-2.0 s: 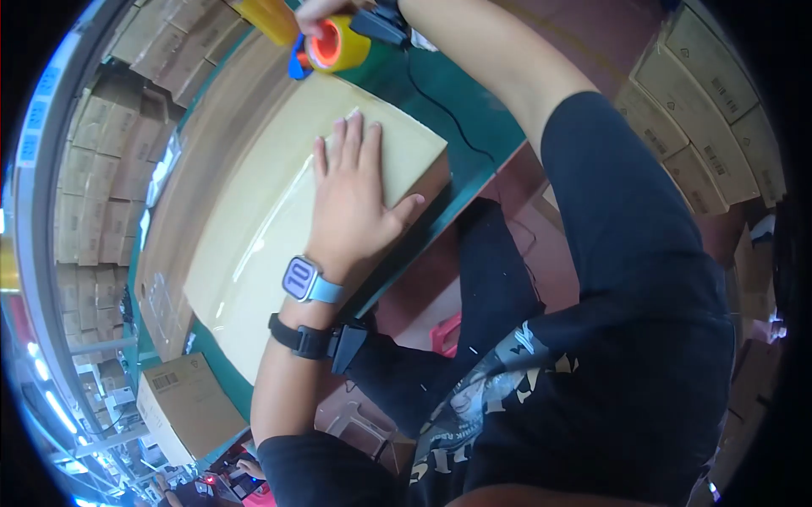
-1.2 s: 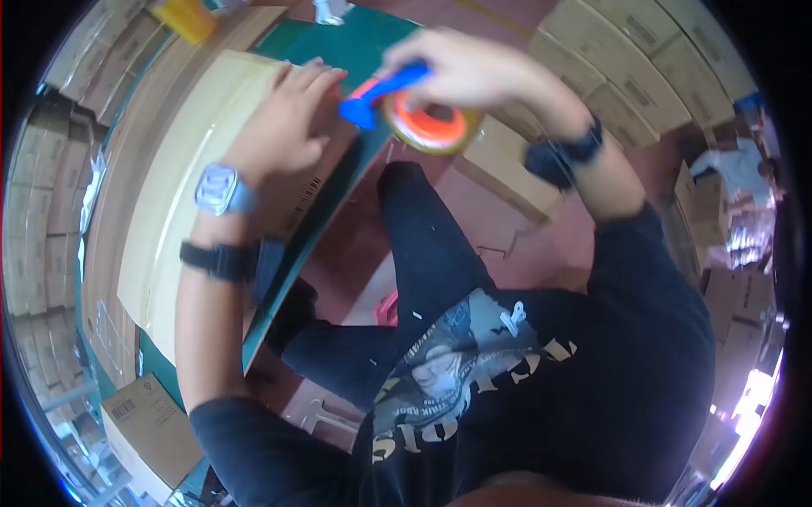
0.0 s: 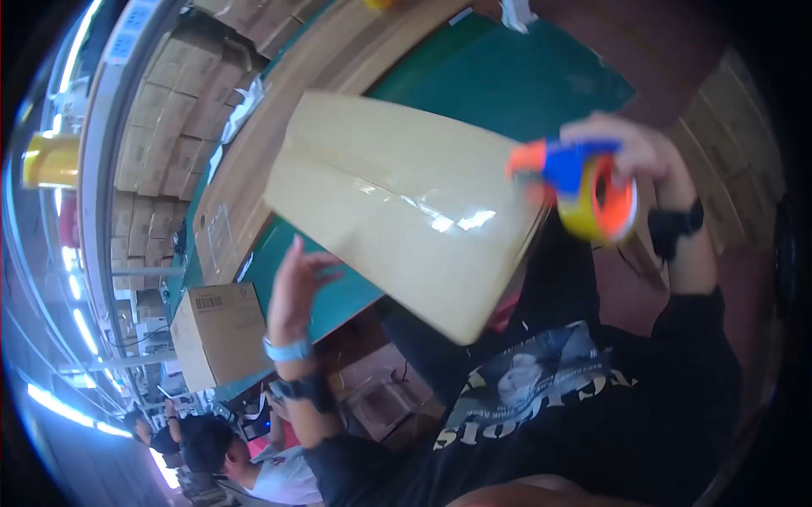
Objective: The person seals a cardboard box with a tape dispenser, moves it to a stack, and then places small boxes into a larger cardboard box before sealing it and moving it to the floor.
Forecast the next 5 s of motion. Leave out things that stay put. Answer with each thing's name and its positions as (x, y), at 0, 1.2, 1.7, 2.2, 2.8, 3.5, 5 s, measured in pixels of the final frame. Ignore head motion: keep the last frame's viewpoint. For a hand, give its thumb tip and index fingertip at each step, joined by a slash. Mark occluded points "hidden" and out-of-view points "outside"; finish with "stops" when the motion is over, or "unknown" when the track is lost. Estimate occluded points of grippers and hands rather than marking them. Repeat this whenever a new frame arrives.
blue and orange tape dispenser with yellow tape: (584, 188) (441, 16) (627, 77) (625, 90) (623, 123) (616, 111) (577, 7)
long taped cardboard box: (406, 209) (456, 177) (454, 177) (472, 177) (462, 181) (451, 173) (466, 175)
left hand: (297, 237)/(340, 256) (432, 174)/(404, 125) (429, 157)/(415, 106) (558, 102)/(567, 56) (559, 101)/(569, 68) (571, 79)/(561, 66) (565, 232)/(556, 200)
right hand: (600, 181)/(536, 144) (453, 6)/(444, 13) (633, 80)/(597, 57) (638, 100)/(608, 64) (614, 116)/(597, 104) (601, 95)/(598, 91) (596, 23)/(566, 4)

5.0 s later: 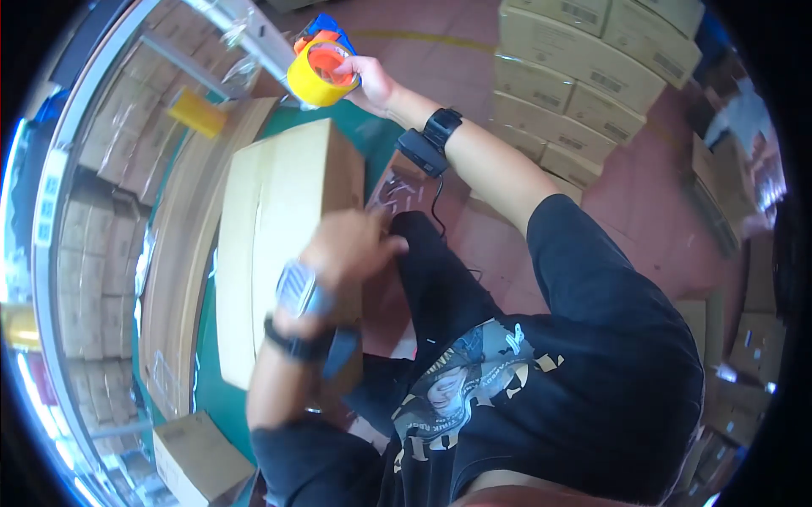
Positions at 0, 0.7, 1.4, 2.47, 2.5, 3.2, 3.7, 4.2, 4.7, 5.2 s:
blue and orange tape dispenser with yellow tape: (322, 63) (354, 145) (376, 199) (340, 225) (347, 227) (617, 274) (577, 284) (512, 295) (481, 267) (479, 253)
long taped cardboard box: (289, 247) (298, 287) (313, 300) (311, 287) (316, 287) (527, 244) (519, 245) (496, 251) (497, 244) (502, 232)
left hand: (390, 248)/(373, 227) (255, 420)/(243, 399) (245, 427)/(246, 401) (208, 386)/(210, 372) (211, 389)/(213, 374) (455, 235)/(449, 211) (453, 240)/(455, 230) (431, 234)/(431, 221) (387, 280)/(388, 277) (387, 278)/(389, 275)
right hand: (339, 66)/(316, 65) (364, 155)/(353, 140) (391, 206)/(376, 171) (362, 232)/(369, 182) (367, 231)/(372, 184) (616, 285)/(615, 272) (574, 297)/(575, 287) (513, 300)/(512, 301) (479, 272)/(472, 270) (477, 260)/(477, 259)

